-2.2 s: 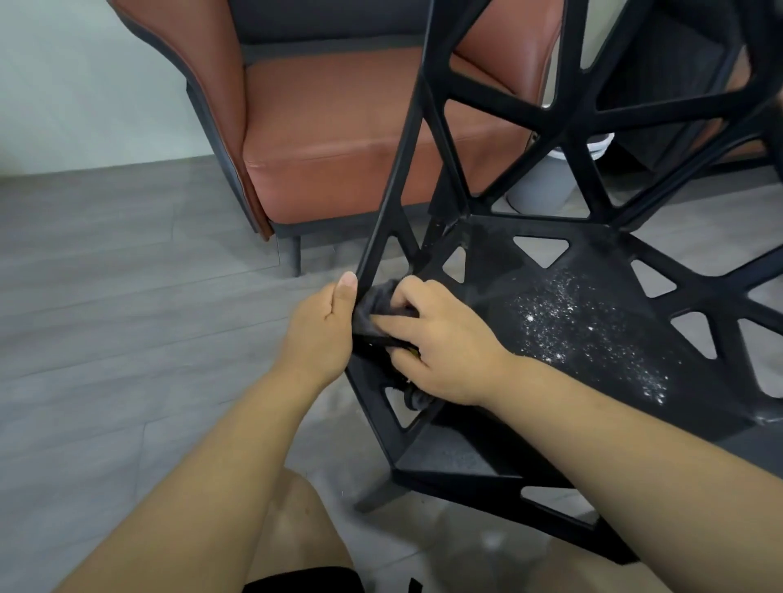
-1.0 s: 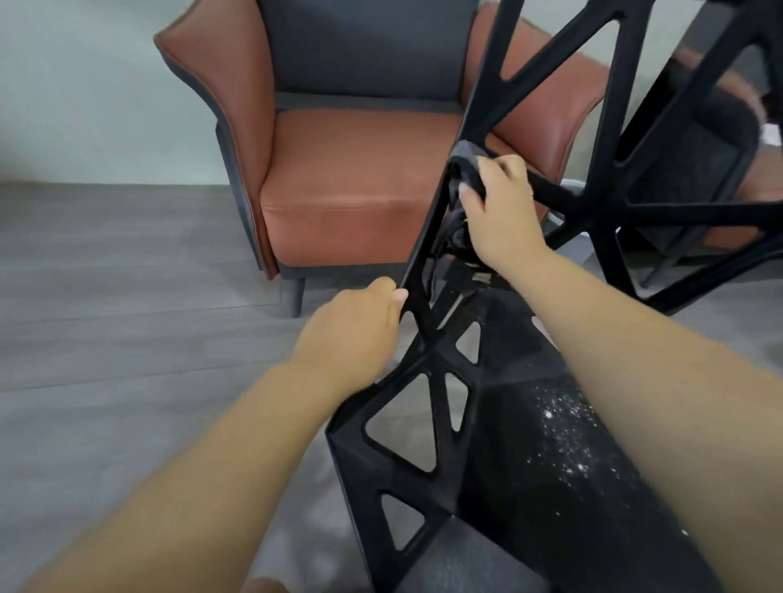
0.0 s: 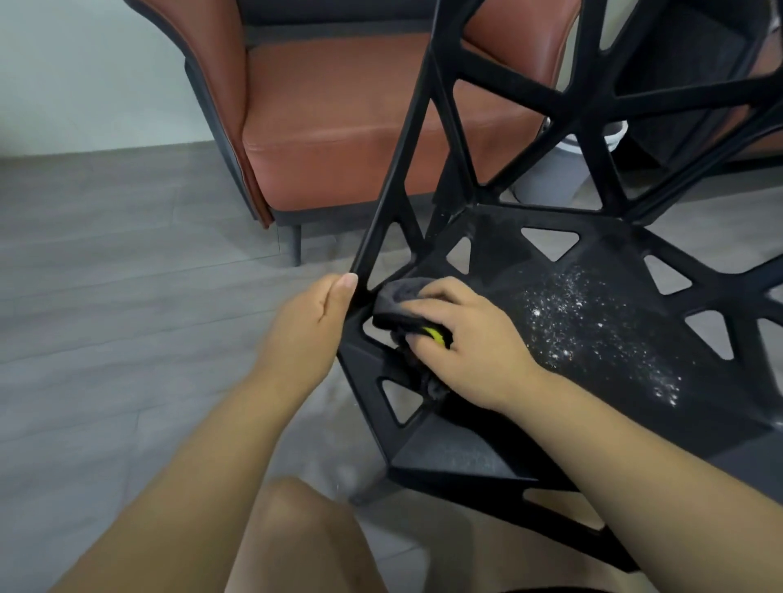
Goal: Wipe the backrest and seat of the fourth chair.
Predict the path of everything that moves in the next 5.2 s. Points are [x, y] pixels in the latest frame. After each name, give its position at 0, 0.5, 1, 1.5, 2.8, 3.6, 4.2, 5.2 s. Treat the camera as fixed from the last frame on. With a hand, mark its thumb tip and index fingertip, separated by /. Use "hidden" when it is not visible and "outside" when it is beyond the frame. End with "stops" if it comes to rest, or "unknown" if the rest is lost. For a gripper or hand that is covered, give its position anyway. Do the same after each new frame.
dark gray rag: [406, 312] [365, 336] [399, 367] [455, 353] [479, 242] [506, 233] [543, 235] [535, 267]
left hand: [350, 270]/[365, 283] [323, 297]/[349, 306] [360, 304]/[351, 308] [345, 335]/[336, 331] [427, 258]/[423, 258] [433, 257]/[443, 253] [432, 254]/[439, 251] [443, 275]/[439, 275]
right hand: [409, 330]/[391, 303] [378, 368]/[351, 336] [406, 394]/[385, 358] [460, 356]/[448, 322] [463, 226]/[476, 234] [511, 225]/[512, 223] [531, 225]/[547, 221] [525, 264]/[531, 247]

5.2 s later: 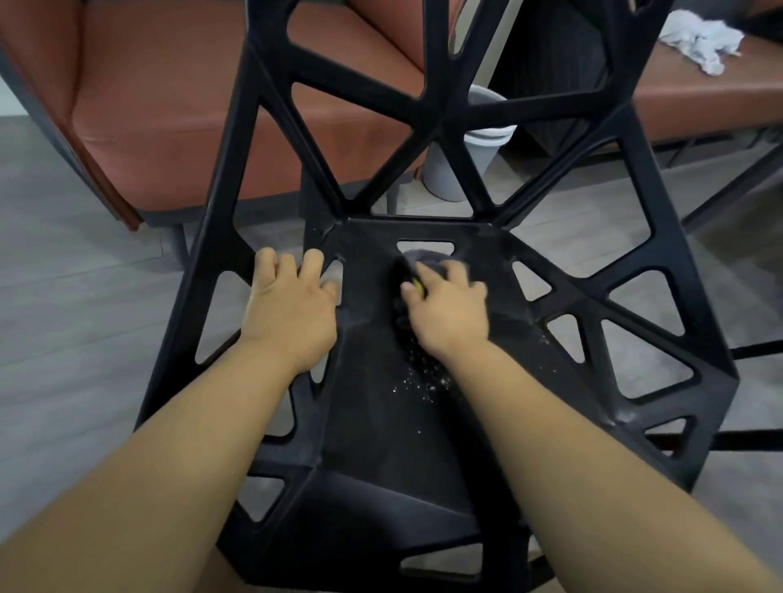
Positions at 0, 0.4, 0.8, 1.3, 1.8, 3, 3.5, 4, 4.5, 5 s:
dark gray rag: [420, 279] [458, 305] [394, 329] [542, 342] [492, 356] [432, 472] [449, 475] [532, 492] [614, 497] [615, 492]
left hand: [319, 297]/[319, 294] [325, 296]/[318, 298] [321, 295]/[319, 294] [351, 414]/[326, 364] [335, 381]/[320, 369] [386, 384]/[383, 361] [385, 414]/[367, 409] [345, 454]/[354, 441] [361, 477]/[367, 455] [479, 508]/[491, 453]
right hand: [408, 277]/[417, 256] [442, 325]/[447, 295] [373, 344]/[382, 310] [513, 352]/[537, 336] [488, 371]/[488, 338] [426, 528]/[423, 477] [422, 514]/[441, 469] [483, 510]/[515, 477] [587, 512]/[613, 474] [588, 518]/[602, 476]

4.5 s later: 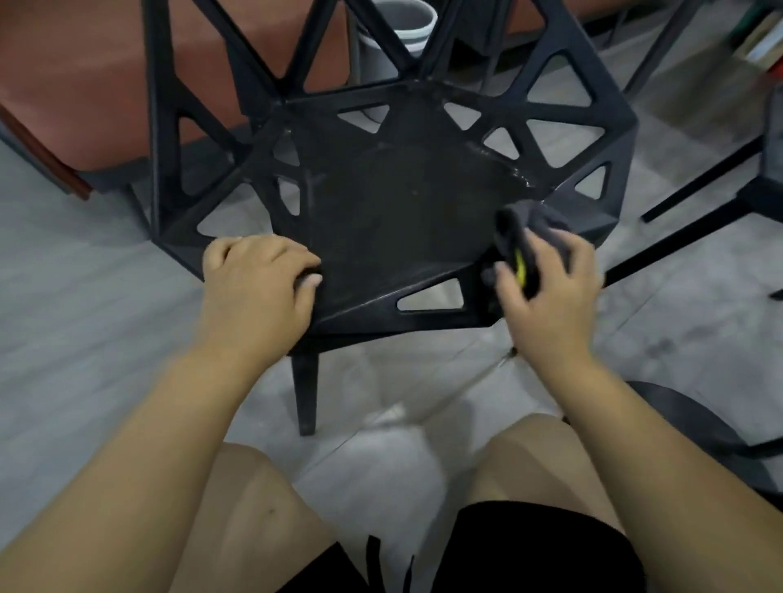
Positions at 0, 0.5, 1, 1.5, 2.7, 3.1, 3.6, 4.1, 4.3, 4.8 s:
dark gray rag: [524, 242] [525, 239] [469, 242] [565, 184] [458, 167] [480, 188] [398, 168] [408, 172] [440, 142] [386, 112]
left hand: [309, 274]/[312, 262] [416, 283]/[421, 243] [376, 289]/[384, 283] [419, 233]/[398, 222] [412, 221]/[414, 199] [409, 223]/[408, 205] [396, 214]/[397, 218] [390, 197]/[373, 216] [386, 170]/[380, 170] [386, 170]/[376, 161]
right hand: [503, 258]/[523, 229] [505, 264]/[516, 235] [457, 238]/[458, 211] [552, 186]/[557, 168] [465, 183]/[460, 175] [476, 185]/[477, 178] [399, 176]/[388, 168] [408, 186]/[392, 177] [451, 165]/[448, 160] [397, 117]/[392, 108]

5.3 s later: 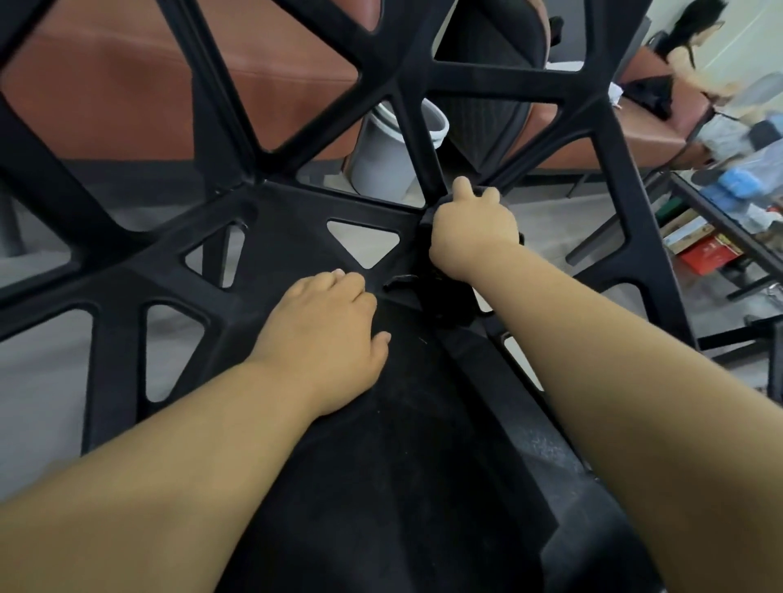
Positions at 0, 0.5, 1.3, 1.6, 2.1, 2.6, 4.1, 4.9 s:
dark gray rag: [438, 263] [580, 126] [628, 235] [649, 277] [542, 308] [665, 339] [460, 276] [405, 293]
left hand: [397, 323]/[378, 297] [425, 333]/[411, 282] [458, 341]/[420, 281] [451, 347]/[422, 298] [446, 361]/[425, 309] [446, 359]/[425, 315] [422, 333]/[413, 321] [375, 324]/[344, 291]
right hand: [451, 227]/[451, 219] [576, 166]/[575, 119] [634, 250]/[635, 219] [660, 292]/[658, 251] [553, 330]/[538, 313] [666, 365]/[658, 324] [472, 267]/[473, 269] [410, 289]/[395, 275]

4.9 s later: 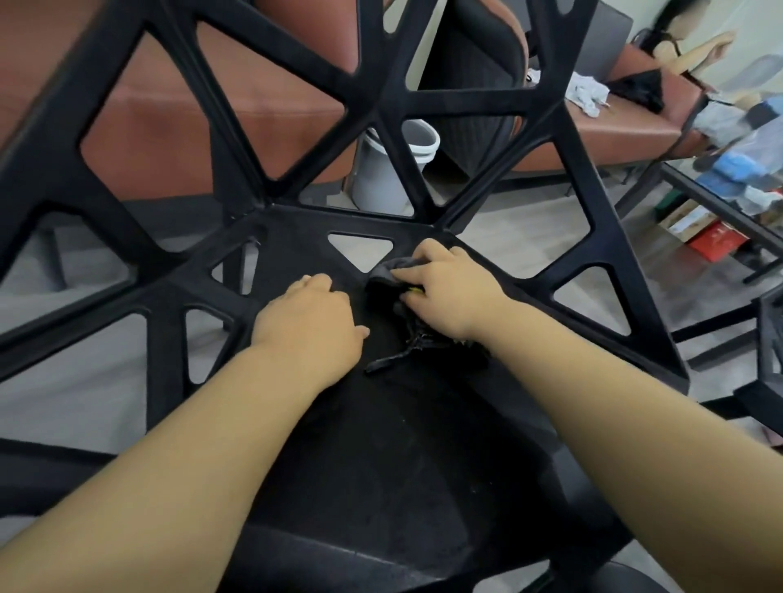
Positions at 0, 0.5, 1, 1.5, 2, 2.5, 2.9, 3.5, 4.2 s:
dark gray rag: [398, 291] [365, 275] [323, 273] [293, 222] [415, 248] [369, 320] [400, 381] [553, 480] hidden
left hand: [370, 318]/[343, 292] [312, 292]/[289, 264] [295, 289]/[293, 257] [283, 282]/[275, 272] [264, 274]/[269, 276] [260, 288]/[263, 275] [295, 362]/[290, 337] [353, 547]/[322, 508] unknown
right hand: [401, 287]/[388, 276] [362, 277]/[363, 268] [328, 269]/[325, 244] [291, 220]/[295, 203] [410, 231]/[409, 222] [369, 317]/[348, 306] [405, 380]/[386, 360] [565, 463]/[527, 442] unknown

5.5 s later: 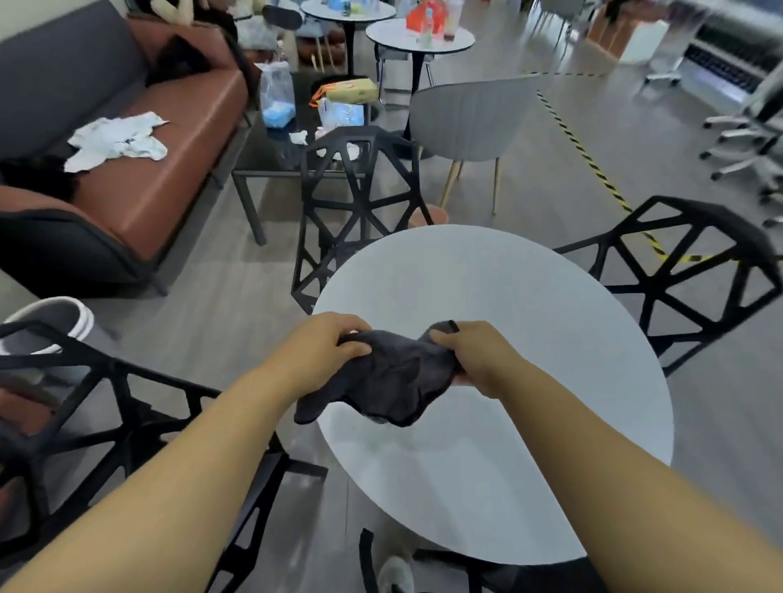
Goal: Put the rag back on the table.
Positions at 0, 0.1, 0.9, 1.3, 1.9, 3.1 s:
dark gray rag: [389, 373] [409, 351] [445, 379] [444, 379] [464, 327] [424, 357]
left hand: [366, 346]/[377, 346] [386, 322]/[396, 316] [418, 375]/[402, 367] [408, 362]/[401, 363] [437, 291]/[423, 284] [402, 305]/[408, 306]
right hand: [430, 335]/[421, 342] [469, 303]/[456, 302] [473, 405]/[498, 406] [475, 398]/[484, 409] [524, 328]/[528, 335] [489, 351]/[486, 349]

